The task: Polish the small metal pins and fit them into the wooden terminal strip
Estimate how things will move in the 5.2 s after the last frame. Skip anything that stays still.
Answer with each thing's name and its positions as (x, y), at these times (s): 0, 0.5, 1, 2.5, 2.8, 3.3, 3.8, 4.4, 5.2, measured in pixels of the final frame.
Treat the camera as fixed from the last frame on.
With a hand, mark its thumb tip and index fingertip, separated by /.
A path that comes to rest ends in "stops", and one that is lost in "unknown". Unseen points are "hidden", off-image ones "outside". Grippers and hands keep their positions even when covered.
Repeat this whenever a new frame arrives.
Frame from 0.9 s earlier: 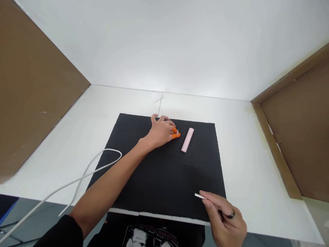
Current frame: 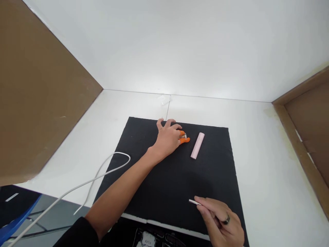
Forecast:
pink buffing block: (197, 145) (197, 145) (197, 145) (197, 145) (197, 145) (197, 145) (197, 145) (199, 143) (215, 131)
thin flat file: (195, 202) (195, 205) (196, 207) (209, 179) (207, 182) stops
left hand: (179, 137)/(184, 140) (185, 136)/(184, 129) unknown
right hand: (200, 206)/(195, 200) (200, 208)/(195, 203) (200, 210)/(196, 205) (215, 181)/(216, 177) (210, 154)/(210, 145) (199, 147)/(197, 137) (208, 163)/(206, 153) (198, 146)/(198, 138) (210, 131)/(204, 126)

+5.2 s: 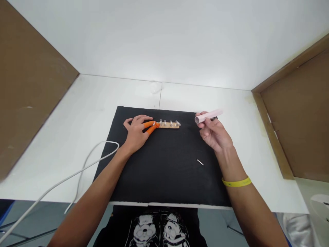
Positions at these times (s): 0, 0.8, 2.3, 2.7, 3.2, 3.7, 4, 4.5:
pink buffing block: (209, 116) (200, 123) (198, 125) (199, 125) (207, 125) (235, 160) (286, 200) hidden
small metal pin with clear tip: (155, 123) (155, 123) (152, 125) (152, 124) (154, 124) (179, 160) (186, 179) (193, 206)
left hand: (153, 124)/(156, 125) (153, 127)/(157, 126) (156, 128)/(154, 125) (155, 126)/(154, 124) (158, 126)/(158, 126) (182, 152)/(183, 155) (188, 164)/(191, 169) (196, 183)/(198, 190)
right hand: (203, 117)/(196, 113) (192, 128)/(188, 124) (191, 132)/(187, 127) (192, 131)/(188, 126) (199, 130)/(196, 124) (211, 161)/(212, 150) (227, 181)/(235, 171) (234, 209)/(249, 206)

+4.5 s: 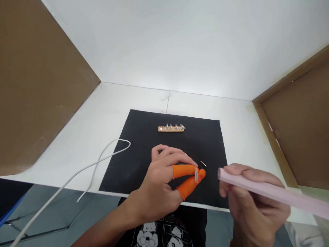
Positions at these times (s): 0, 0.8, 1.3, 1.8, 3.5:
pink buffing block: (275, 193) (282, 225) (262, 235) (246, 238) (279, 199)
small metal pin with clear tip: (196, 176) (197, 181) (195, 178) (196, 179) (196, 185)
left hand: (199, 172)/(201, 177) (199, 180)/(201, 184) (197, 178)/(199, 182) (199, 179)/(200, 181) (197, 183)/(200, 186)
right hand: (231, 191)/(242, 186) (220, 208)/(241, 206) (219, 223)/(231, 215) (215, 234)/(223, 219) (232, 209)/(246, 195)

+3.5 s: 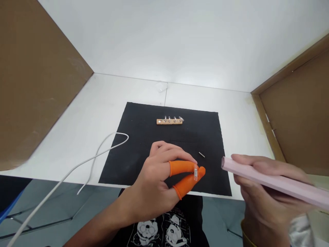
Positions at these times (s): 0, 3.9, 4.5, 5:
pink buffing block: (278, 183) (269, 211) hidden hidden
right hand: (232, 194)/(246, 181) (223, 201)/(242, 195) unknown

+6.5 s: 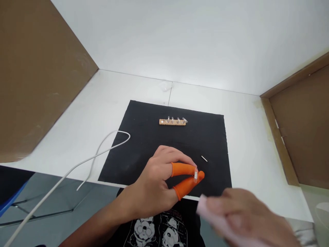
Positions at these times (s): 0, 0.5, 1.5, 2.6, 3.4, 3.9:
pink buffing block: (239, 235) (251, 224) (276, 201) (256, 180) (237, 163) (232, 158)
small metal pin with clear tip: (196, 176) (194, 175) (194, 179) (191, 162) (161, 121) (162, 119)
left hand: (197, 175)/(200, 178) (196, 176)/(199, 179) (194, 178)/(199, 181) (192, 165)/(194, 166) (160, 123)/(161, 123) (163, 125)/(163, 120)

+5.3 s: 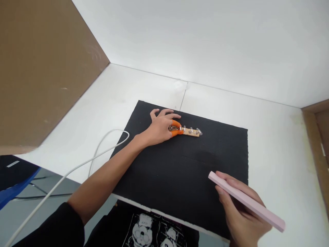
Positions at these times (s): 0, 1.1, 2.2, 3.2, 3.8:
pink buffing block: (246, 200) (241, 224) (236, 216) outside outside
small metal pin with clear tip: (180, 128) (182, 164) (186, 164) (184, 202) (181, 219)
left hand: (179, 131)/(180, 132) (177, 163)/(179, 165) (183, 166)/(184, 166) (183, 200)/(186, 204) (183, 215)/(189, 221)
right hand: (214, 187)/(226, 181) (211, 206)/(220, 201) (207, 201)/(219, 194) (212, 232)/(227, 234) outside

